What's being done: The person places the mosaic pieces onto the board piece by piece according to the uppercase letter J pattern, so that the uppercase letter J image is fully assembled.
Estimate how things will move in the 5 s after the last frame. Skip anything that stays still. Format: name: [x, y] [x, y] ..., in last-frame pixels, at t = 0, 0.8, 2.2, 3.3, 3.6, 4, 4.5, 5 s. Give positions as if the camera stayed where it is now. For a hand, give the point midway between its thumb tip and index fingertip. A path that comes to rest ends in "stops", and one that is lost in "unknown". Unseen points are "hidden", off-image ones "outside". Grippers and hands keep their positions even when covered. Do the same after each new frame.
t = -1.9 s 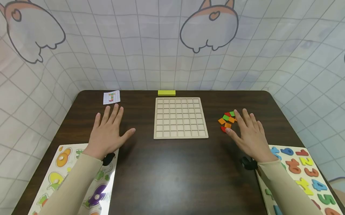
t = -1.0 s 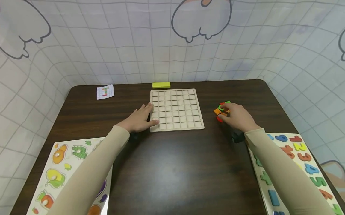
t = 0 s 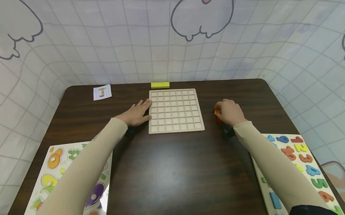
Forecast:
orange square tile: [217, 112] [213, 109] [167, 97] stops
orange square tile: [233, 110] [233, 110] [233, 110] [233, 110] [233, 110] [233, 109] [233, 105] [198, 99]
right hand: [214, 111] [209, 109] [164, 99] [206, 99] [223, 101] [229, 108] [229, 106] [196, 100]

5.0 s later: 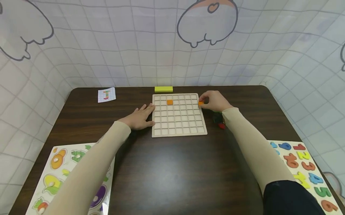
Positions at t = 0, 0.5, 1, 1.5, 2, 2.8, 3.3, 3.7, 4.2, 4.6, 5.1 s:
orange square tile: [201, 103] [183, 102] stops
green square tile: hidden hidden hidden hidden hidden [233, 109] [233, 109] [229, 106] [197, 102] [178, 100] [175, 101]
right hand: [198, 104] [181, 103] [180, 102] [195, 101] [218, 107] [230, 108] [230, 109] [225, 107] [194, 103] [176, 102] [173, 103]

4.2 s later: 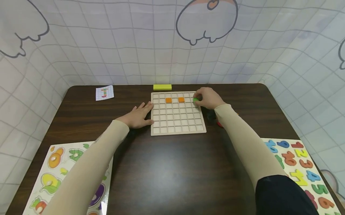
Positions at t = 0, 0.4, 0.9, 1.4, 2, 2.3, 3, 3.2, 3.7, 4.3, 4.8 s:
green square tile: [196, 100] [177, 98] stops
orange square tile: [234, 114] [234, 114] [234, 114] [234, 114] [234, 114] [234, 114] [234, 114] [235, 115] [237, 115] [223, 111] [193, 105]
right hand: [193, 101] [175, 100] [172, 101] [179, 99] [209, 101] [217, 104] [222, 108] [223, 110] [231, 113] [220, 110] [190, 105]

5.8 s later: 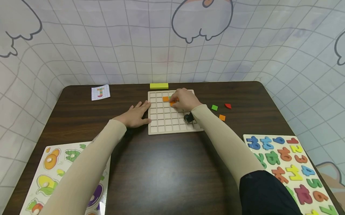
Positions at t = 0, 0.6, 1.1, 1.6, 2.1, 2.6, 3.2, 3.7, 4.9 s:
green square tile: [215, 107] [215, 107] [216, 107] [212, 106] [187, 105] [174, 108] stops
right hand: [170, 104] [197, 102] [214, 107] [210, 106] [185, 106] [173, 109] [176, 108] [195, 110] [215, 115]

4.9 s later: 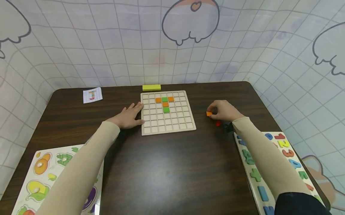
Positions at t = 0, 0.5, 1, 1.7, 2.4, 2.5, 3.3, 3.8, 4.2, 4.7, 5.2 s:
orange square tile: [209, 113] [181, 111] [168, 115] stops
red quarter-circle tile: [219, 105] [219, 105] [219, 105] [219, 105] [219, 104] [219, 104] [214, 106] [208, 107] [187, 111] [170, 117] [167, 120]
right hand: [207, 115] [180, 112] [167, 115] [183, 108] [216, 103] [218, 104] [210, 106] [205, 108] [185, 114] [168, 119] [165, 121]

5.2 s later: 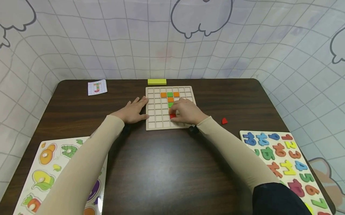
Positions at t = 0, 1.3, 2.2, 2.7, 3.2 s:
red quarter-circle tile: [224, 121] [224, 121] [223, 120] [198, 116] [171, 116]
right hand: [170, 117] [217, 117] [219, 120] [196, 117] [171, 117]

